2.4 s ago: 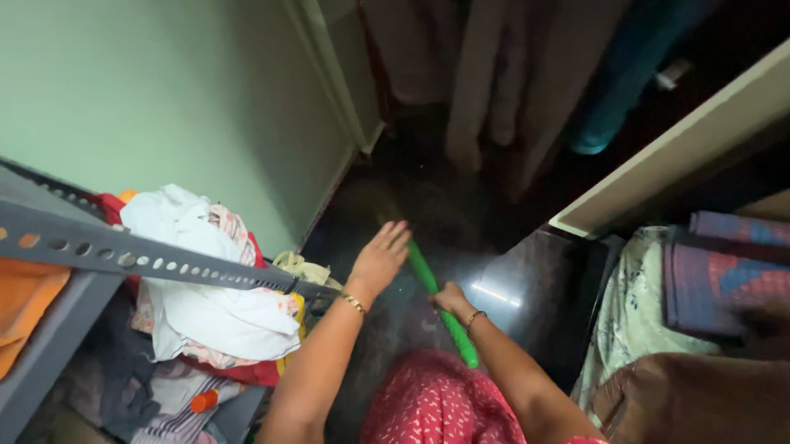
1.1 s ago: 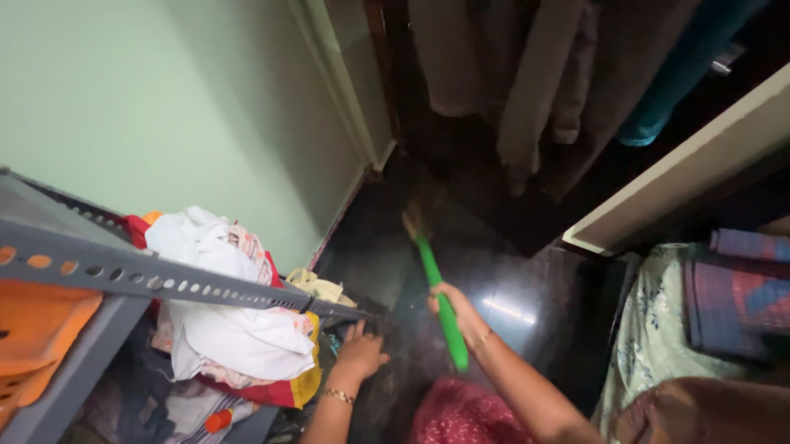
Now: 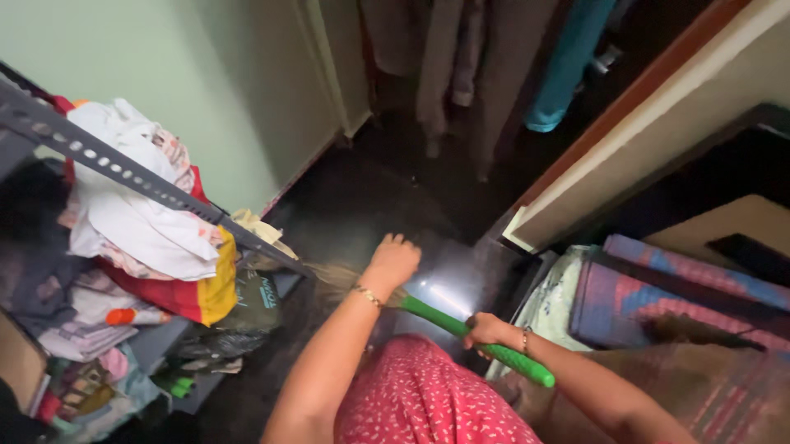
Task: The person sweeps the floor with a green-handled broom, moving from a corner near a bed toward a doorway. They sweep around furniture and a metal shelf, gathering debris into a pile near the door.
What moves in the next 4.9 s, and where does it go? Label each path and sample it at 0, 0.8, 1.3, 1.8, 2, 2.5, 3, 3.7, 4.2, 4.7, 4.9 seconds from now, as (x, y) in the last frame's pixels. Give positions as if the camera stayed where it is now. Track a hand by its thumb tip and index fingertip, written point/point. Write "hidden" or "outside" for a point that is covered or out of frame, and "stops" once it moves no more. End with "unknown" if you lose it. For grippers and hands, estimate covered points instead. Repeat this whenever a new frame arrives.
green-handled broom: (420, 308) (497, 295) (480, 313) (425, 331) (424, 337) (443, 288) (481, 186) (423, 180) (463, 196) (426, 234) (447, 233)
wooden door with floral panel: (500, 92) (500, 92) (472, 77) (385, 123) (361, 132) (310, 120) (276, 95) (249, 74) (243, 80) (248, 79) (249, 69)
left hand: (414, 270)/(411, 257) (546, 130)/(596, 115) (556, 158)/(563, 138) (434, 205)/(449, 185) (389, 215)/(393, 193) (322, 212)/(321, 196) (325, 189)/(309, 170) (300, 191)/(283, 168) (283, 186)/(269, 166) (302, 201)/(288, 184) (338, 255)/(321, 222)
right hand: (469, 345)/(468, 340) (512, 315)/(511, 310) (507, 343)/(506, 335) (472, 365)/(472, 354) (466, 368)/(466, 353) (485, 308)/(492, 309) (482, 220)/(490, 213) (435, 206)/(437, 209) (463, 229)/(464, 230) (434, 273)/(437, 275) (442, 269)/(445, 271)

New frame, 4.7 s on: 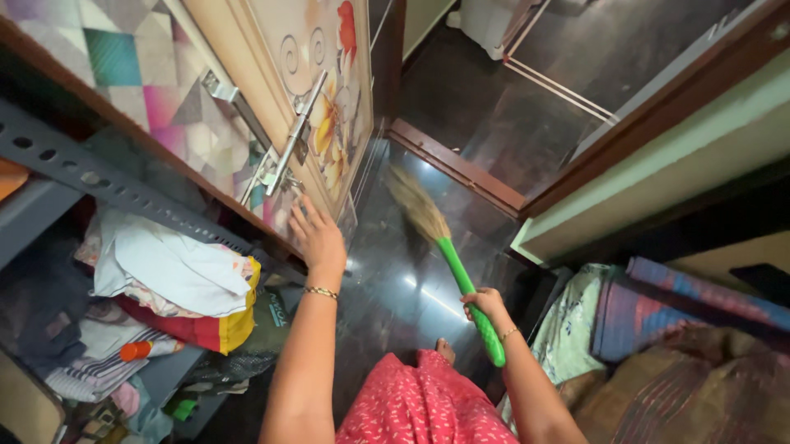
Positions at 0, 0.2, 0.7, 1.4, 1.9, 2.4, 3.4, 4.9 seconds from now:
green-handled broom: (451, 257) (472, 255) (473, 258) (438, 207) (454, 200) (472, 242) (498, 203) (499, 188)
left hand: (329, 226)/(316, 207) (364, 281)/(346, 246) (389, 290)/(370, 253) (383, 286)/(365, 260) (399, 267)/(378, 248) unknown
right hand: (460, 297)/(462, 298) (468, 292)/(470, 294) (449, 282)/(451, 287) (434, 274)/(439, 268) (450, 235)/(452, 237) (451, 246)/(454, 251) (501, 227)/(504, 234) (517, 247)/(515, 242)

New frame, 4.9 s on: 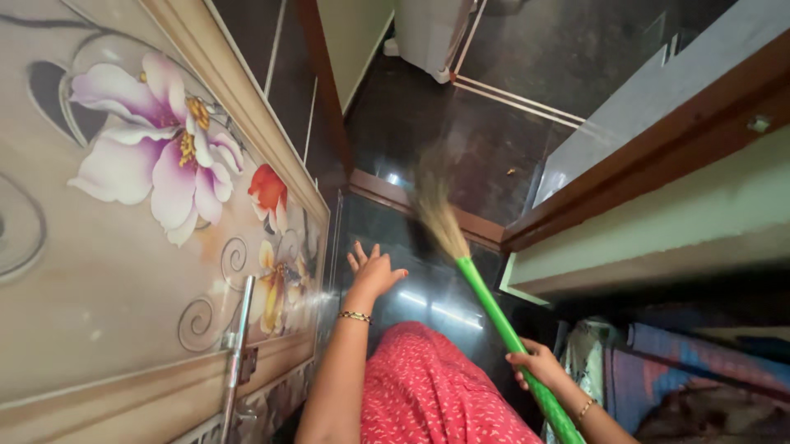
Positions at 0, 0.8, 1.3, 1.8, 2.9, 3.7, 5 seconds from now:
green-handled broom: (476, 284) (407, 249) (495, 246) (504, 235) (446, 165) (415, 105) (413, 89)
left hand: (405, 274)/(386, 260) (384, 258)/(366, 247) (380, 250)/(363, 241) (386, 230)/(369, 223) (391, 118)/(380, 101) (333, 37)/(323, 22) (334, 42)/(327, 34)
right hand: (510, 358)/(505, 346) (436, 294)/(436, 288) (504, 288)/(505, 284) (513, 286)/(519, 273) (480, 208)/(477, 189) (417, 148)/(425, 137) (404, 118)/(404, 122)

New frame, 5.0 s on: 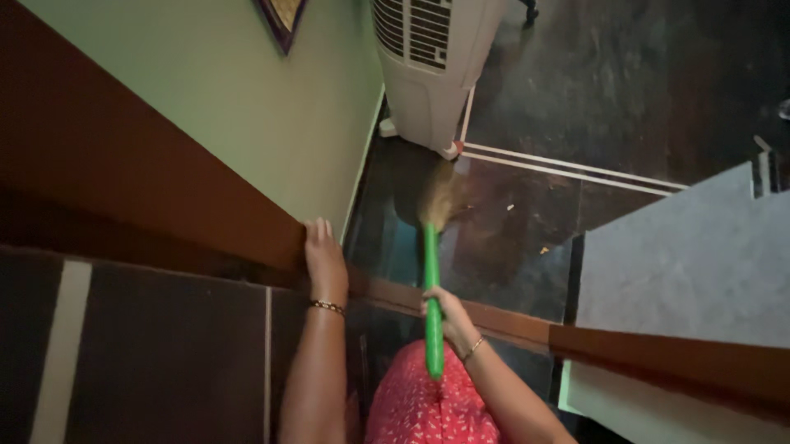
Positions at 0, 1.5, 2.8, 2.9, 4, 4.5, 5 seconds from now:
green-handled broom: (431, 253) (527, 305) (474, 281) (500, 262) (585, 268) (587, 349) (573, 280)
left hand: (332, 251)/(321, 237) (402, 281)/(393, 247) (465, 287)/(460, 263) (470, 278)/(464, 255) (467, 279)/(461, 256) (473, 306)/(471, 281) (478, 312)/(475, 285)
right hand: (426, 294)/(427, 295) (548, 359)/(552, 348) (507, 325)/(508, 318) (520, 307)/(523, 300) (598, 328)/(606, 313) (639, 398)/(636, 391) (567, 336)/(566, 338)

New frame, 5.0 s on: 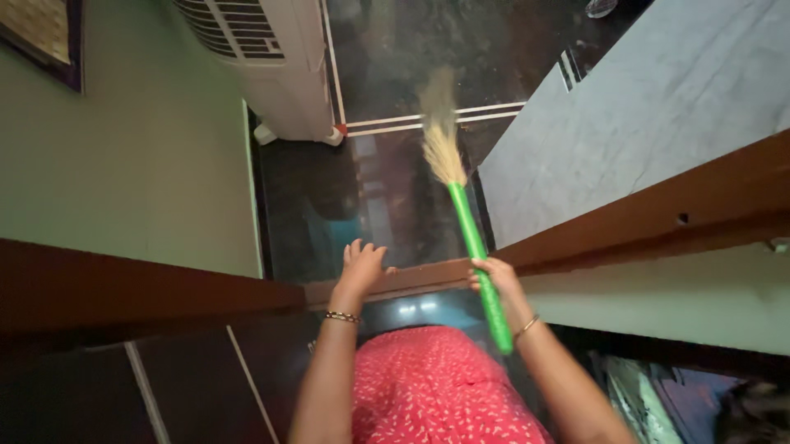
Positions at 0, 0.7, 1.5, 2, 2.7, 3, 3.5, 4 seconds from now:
green-handled broom: (463, 210) (431, 220) (445, 206) (426, 236) (434, 204) (407, 211) (377, 233) (365, 205)
left hand: (394, 271)/(384, 249) (372, 288)/(360, 269) (357, 274)/(348, 261) (374, 258)/(369, 244) (365, 254)/(358, 243) (359, 253)/(351, 243) (348, 255)/(341, 246) (327, 266)/(318, 262)
right hand: (475, 260)/(475, 262) (434, 247)/(433, 251) (447, 220)/(445, 229) (407, 237)/(405, 241) (412, 244)/(414, 247) (423, 230)/(427, 237) (424, 284)/(427, 281) (401, 226)/(402, 215)

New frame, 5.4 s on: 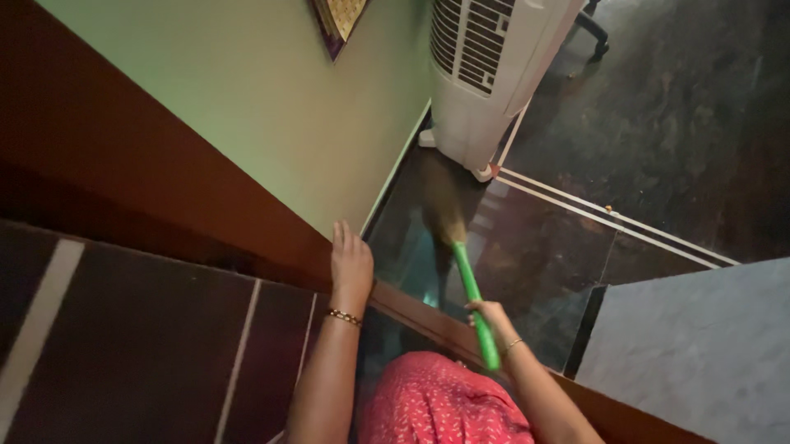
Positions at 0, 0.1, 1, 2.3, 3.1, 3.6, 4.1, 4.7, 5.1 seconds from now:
green-handled broom: (462, 259) (458, 268) (443, 311) (430, 274) (523, 304) (552, 362) (565, 415) (522, 438) (548, 342)
left hand: (365, 255)/(356, 238) (355, 257)/(346, 235) (343, 254)/(335, 238) (343, 254)/(332, 244) (395, 310)/(388, 304) (415, 341)/(413, 334) (413, 369)/(412, 349) (428, 382)/(429, 361) (420, 391)/(421, 366)
right hand: (464, 303)/(464, 308) (452, 314)/(452, 320) (460, 350)/(462, 355) (426, 325)/(441, 303) (531, 354)/(534, 336) (569, 421)/(570, 404) outside outside (537, 370)/(531, 376)

